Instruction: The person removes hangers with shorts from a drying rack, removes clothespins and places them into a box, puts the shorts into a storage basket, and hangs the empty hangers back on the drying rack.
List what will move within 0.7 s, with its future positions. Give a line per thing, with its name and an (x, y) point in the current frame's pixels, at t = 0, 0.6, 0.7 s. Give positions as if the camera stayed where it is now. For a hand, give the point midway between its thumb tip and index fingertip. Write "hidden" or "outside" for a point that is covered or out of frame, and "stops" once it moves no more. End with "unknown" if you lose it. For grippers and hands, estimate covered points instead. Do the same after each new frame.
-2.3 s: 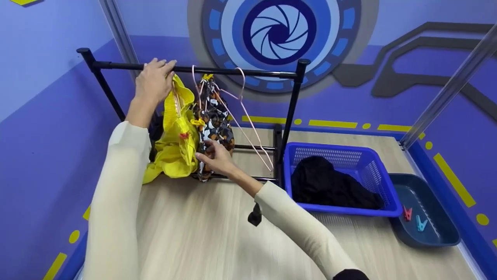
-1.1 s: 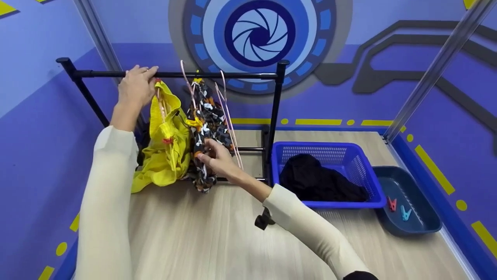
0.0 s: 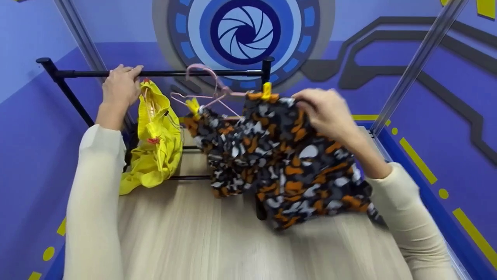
orange, gray and white camouflage shorts: (287, 159) (314, 138) hidden
pink hanger: (225, 97) (344, 55) hidden
yellow clothespin: (266, 93) (384, 47) hidden
yellow clothespin: (193, 107) (276, 72) hidden
right hand: (297, 105) (393, 59) unknown

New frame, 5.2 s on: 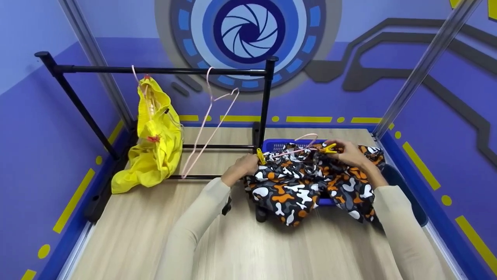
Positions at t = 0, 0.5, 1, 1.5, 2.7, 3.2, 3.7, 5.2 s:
yellow clothespin: (330, 149) (328, 147) (327, 147) (326, 145) hidden (382, 197) (385, 203) (388, 203)
right hand: (328, 153) (331, 147) (329, 145) (327, 144) (395, 153) (391, 200) (388, 192) (265, 154)

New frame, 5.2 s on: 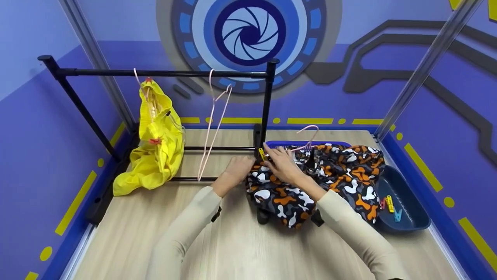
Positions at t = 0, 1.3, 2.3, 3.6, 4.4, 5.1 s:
pink hanger: (305, 146) (306, 147) (303, 144) (305, 144) (309, 142) (306, 133)
yellow clothespin: (262, 155) (265, 156) (358, 142) hidden (387, 205) (387, 205)
left hand: (253, 166) (252, 168) (252, 169) (259, 163) (277, 155) (271, 148)
right hand: (267, 155) (265, 157) (360, 139) (382, 187) (324, 148) (345, 138)

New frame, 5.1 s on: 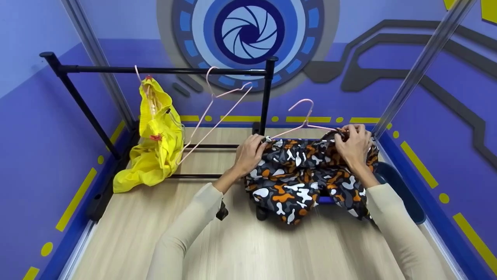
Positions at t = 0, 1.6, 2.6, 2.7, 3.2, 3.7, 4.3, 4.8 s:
pink hanger: (304, 130) (319, 106) (332, 146) (339, 145) (366, 142) (351, 137) (336, 153) (322, 160)
left hand: (270, 145) (282, 134) (278, 146) (270, 144) (270, 126) (287, 171) (269, 169) (207, 97)
right hand: (343, 136) (313, 172) (344, 144) (352, 144) (375, 144) (363, 150) (340, 155) (320, 157)

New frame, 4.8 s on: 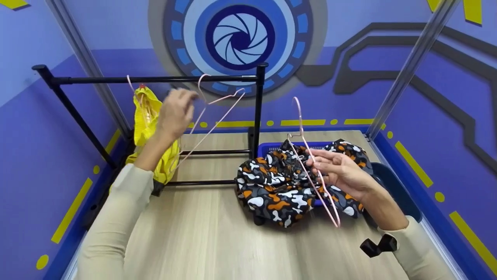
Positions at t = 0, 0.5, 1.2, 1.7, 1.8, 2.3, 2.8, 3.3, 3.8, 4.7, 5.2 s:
pink hanger: (311, 163) (268, 151) (234, 117) (211, 114) (207, 113) (193, 114) stops
left hand: (199, 104) (171, 81) (172, 83) (173, 82) (173, 81) (170, 84) (169, 85) (165, 86) (125, 96) (101, 82) (100, 82)
right hand: (312, 160) (281, 151) (243, 127) (222, 132) (217, 133) (204, 136) (223, 144) (280, 158) (301, 164) (176, 167) (156, 157)

